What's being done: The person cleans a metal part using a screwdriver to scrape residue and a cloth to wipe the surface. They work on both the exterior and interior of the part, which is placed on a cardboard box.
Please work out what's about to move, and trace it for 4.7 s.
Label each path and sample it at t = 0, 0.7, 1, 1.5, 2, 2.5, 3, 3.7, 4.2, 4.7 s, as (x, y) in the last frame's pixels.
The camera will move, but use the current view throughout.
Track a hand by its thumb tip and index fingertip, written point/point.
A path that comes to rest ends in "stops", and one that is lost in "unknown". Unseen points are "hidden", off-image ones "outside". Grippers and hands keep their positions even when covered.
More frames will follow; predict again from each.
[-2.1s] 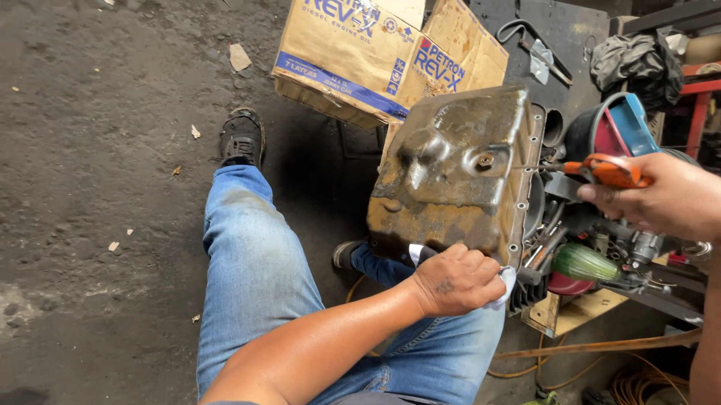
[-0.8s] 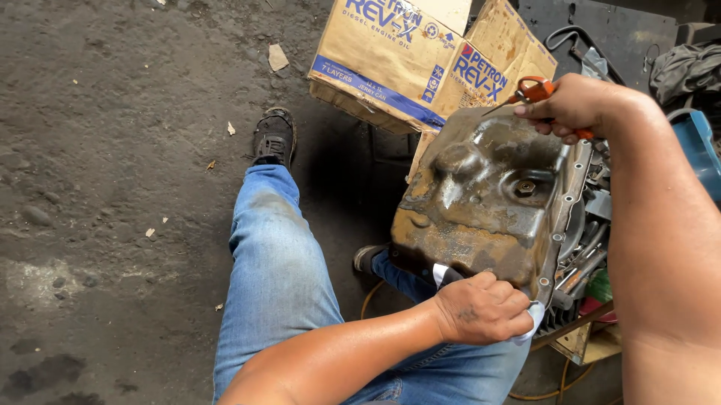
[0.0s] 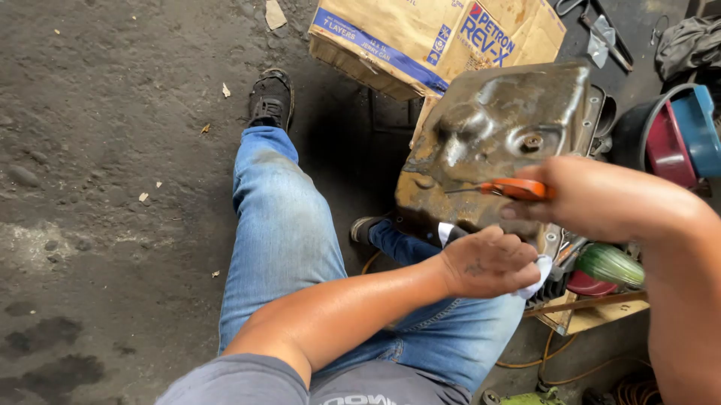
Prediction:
metal oil pan: (501, 152) (592, 108) (595, 103) (608, 72) (592, 78) (555, 82) (583, 78) (588, 96) (575, 101) (551, 95)
orange air blow gun with hose: (516, 189) (567, 303) (585, 252) (563, 226) (562, 218) (548, 244) (528, 221) (600, 168) (591, 178) (567, 153)
white, black and yellow cloth: (540, 272) (628, 181) (633, 164) (646, 123) (647, 103) (629, 44) (593, 35) (546, 105) (480, 146) (440, 168)
left hand: (527, 271)/(526, 265) (611, 170)/(615, 164) (618, 156)/(620, 150) (614, 129)/(634, 108) (605, 120)/(633, 92) (595, 65)/(614, 52) (565, 64)/(579, 41) (529, 117)/(544, 107) (467, 143)/(488, 146) (431, 159)/(445, 167)
right hand: (519, 214)/(539, 222) (555, 322)/(571, 323) (589, 272)/(589, 269) (561, 249)/(551, 241) (555, 238)/(553, 233) (536, 261)/(539, 258) (518, 236)/(518, 226) (597, 165)/(587, 178) (579, 182)/(577, 184) (547, 166)/(542, 173)

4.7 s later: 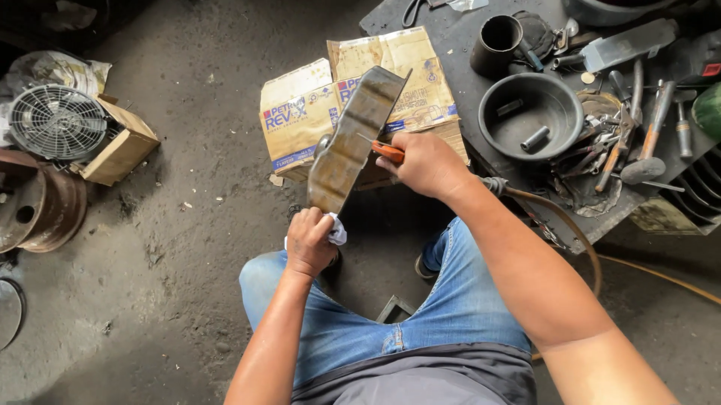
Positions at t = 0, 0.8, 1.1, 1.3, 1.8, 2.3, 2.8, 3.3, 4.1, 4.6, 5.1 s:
metal oil pan: (355, 137) (337, 132) (322, 123) (316, 129) (313, 142) (325, 137) (307, 141) (314, 151) (308, 167) stops
orange air blow gun with hose: (389, 152) (459, 130) (457, 133) (454, 129) (390, 156) (384, 158) (456, 110) (459, 113) (441, 111) (433, 116) (416, 114)
white, black and yellow cloth: (336, 232) (302, 192) (261, 173) (248, 190) (250, 213) (274, 209) (246, 212) (242, 196) (238, 209) (238, 210) (237, 217)
left hand: (331, 231)/(330, 232) (298, 200)/(296, 198) (263, 182)/(256, 177) (259, 195)/(245, 193) (261, 210)/(249, 214) (279, 202)/(272, 214) (256, 204)/(244, 215) (253, 197)/(248, 201) (248, 209)/(244, 207) (248, 211)/(245, 209) (244, 220)/(243, 213)
right hand: (376, 176)/(401, 170) (443, 147)/(457, 143) (446, 145)/(458, 141) (442, 141)/(452, 138) (383, 162)/(398, 161) (377, 170)/(387, 167) (439, 123)/(448, 123) (450, 120)/(447, 116) (435, 122)/(424, 116) (426, 126)/(435, 129) (408, 121)/(415, 124)

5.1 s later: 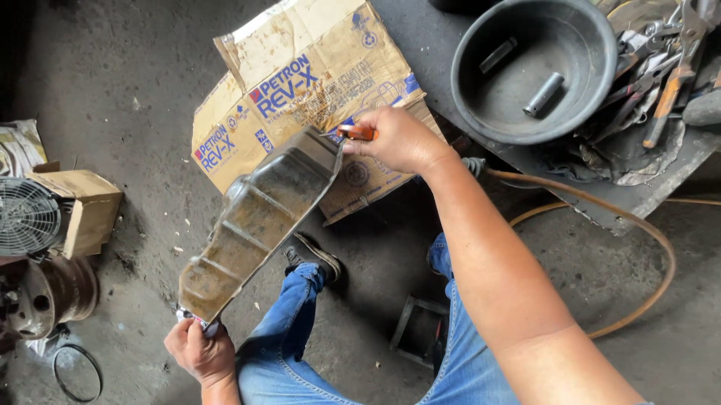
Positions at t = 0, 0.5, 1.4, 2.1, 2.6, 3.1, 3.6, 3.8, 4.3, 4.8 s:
metal oil pan: (261, 219) (258, 218) (249, 216) (243, 215) (242, 195) (242, 179) (239, 178) (240, 177) (263, 166) (158, 209)
orange air blow gun with hose: (358, 133) (381, 131) (391, 150) (378, 145) (360, 157) (349, 146) (337, 160) (344, 150) (364, 138) (373, 142)
white, black and yellow cloth: (199, 323) (196, 319) (194, 317) (188, 322) (188, 315) (194, 278) (183, 229) (191, 229) (228, 182) outside
left hand: (210, 319)/(204, 316) (211, 309)/(203, 313) (209, 305)/(201, 315) (205, 303)/(196, 324) (199, 297)/(193, 323) (187, 273)/(181, 293) (162, 229)/(162, 244) (169, 225)/(170, 238) (208, 173)/(204, 190) outside
right hand: (349, 149)/(362, 146) (373, 149)/(390, 145) (381, 175)/(404, 170) (365, 171)/(387, 163) (350, 179)/(368, 160) (339, 167)/(352, 151) (325, 181)/(345, 171) (338, 167)/(355, 157) (361, 159)/(381, 155) (365, 158)/(385, 151)

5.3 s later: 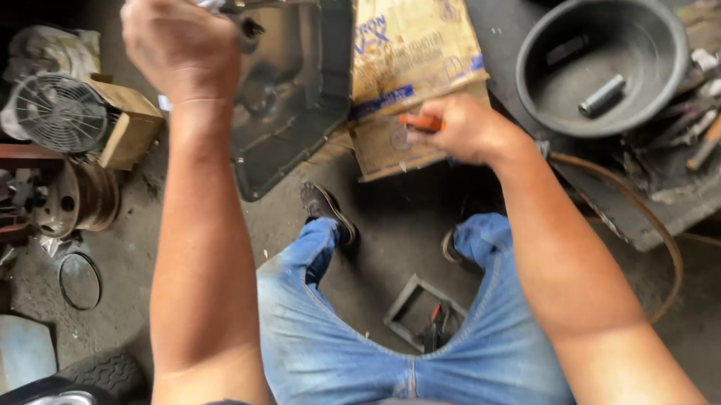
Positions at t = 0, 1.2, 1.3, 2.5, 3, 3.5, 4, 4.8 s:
metal oil pan: (276, 90) (328, 99) (325, 99) (319, 104) (312, 124) (303, 105) (307, 104) (297, 137)
orange air blow gun with hose: (422, 123) (377, 143) (366, 145) (378, 132) (651, 63) (696, 212) (683, 180) (683, 208)
white, black and yellow cloth: (212, 4) (288, 45) (286, 49) (283, 75) (259, 85) hidden hidden (237, 114)
left hand: (182, 17)/(192, 19) (275, 56)/(268, 41) (275, 64)/(270, 40) (266, 83)/(262, 71) (247, 90)/(246, 96) (254, 102)/(254, 102) (257, 111)/(263, 112) (230, 123)/(230, 125)
right hand: (410, 148)/(433, 147) (371, 155)/(379, 147) (368, 154)/(366, 143) (377, 146)/(383, 138) (630, 78)/(652, 75) (681, 236)/outside (654, 198)/(719, 168) (625, 259)/(648, 235)

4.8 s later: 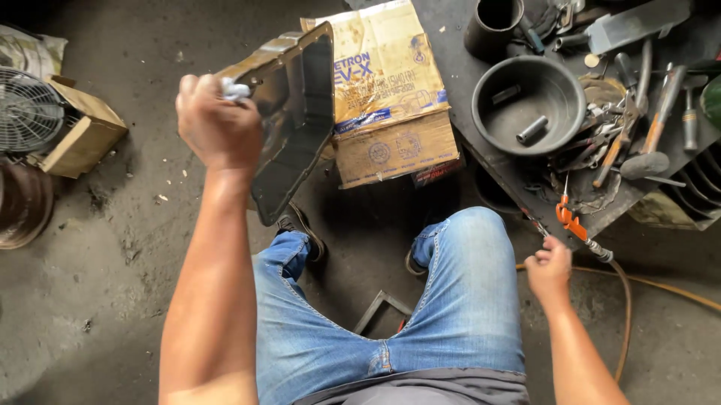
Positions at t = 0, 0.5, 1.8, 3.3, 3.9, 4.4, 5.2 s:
metal oil pan: (284, 118) (278, 135) (313, 190) (289, 177) (293, 177) (300, 170) (299, 179)
white, black and yellow cloth: (234, 90) (175, 133) (312, 279) (310, 121) (330, 198) (298, 158) (331, 164)
left hand: (225, 97)/(227, 97) (199, 143)/(184, 150) (272, 235)/(280, 236) (255, 233)/(258, 226) (259, 231)/(262, 225) (262, 233)/(264, 226) (265, 234)/(265, 228)
right hand: (535, 259)/(550, 239) (475, 241)/(482, 216) (310, 274)/(313, 278) (316, 135)/(316, 132) (337, 193)/(333, 199) (306, 175)/(302, 174) (344, 177)/(338, 165)

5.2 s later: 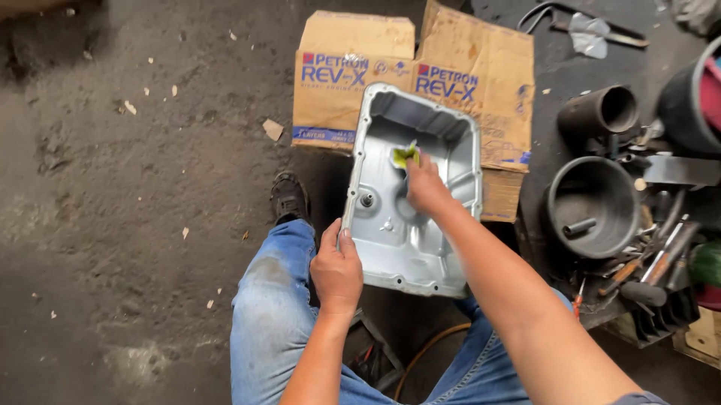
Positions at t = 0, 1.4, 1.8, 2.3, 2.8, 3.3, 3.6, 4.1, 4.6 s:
white, black and yellow cloth: (406, 158) (426, 233) (370, 230) (418, 214) (372, 244) (430, 265) (373, 252) (418, 223) (417, 276)
right hand: (416, 182)/(411, 162) (420, 229)/(417, 227) (373, 254)/(372, 221) (423, 228)/(403, 206) (375, 250)/(371, 230) (423, 250)/(415, 245) (371, 256)/(362, 238) (426, 227)/(421, 219) (431, 282)/(420, 275)

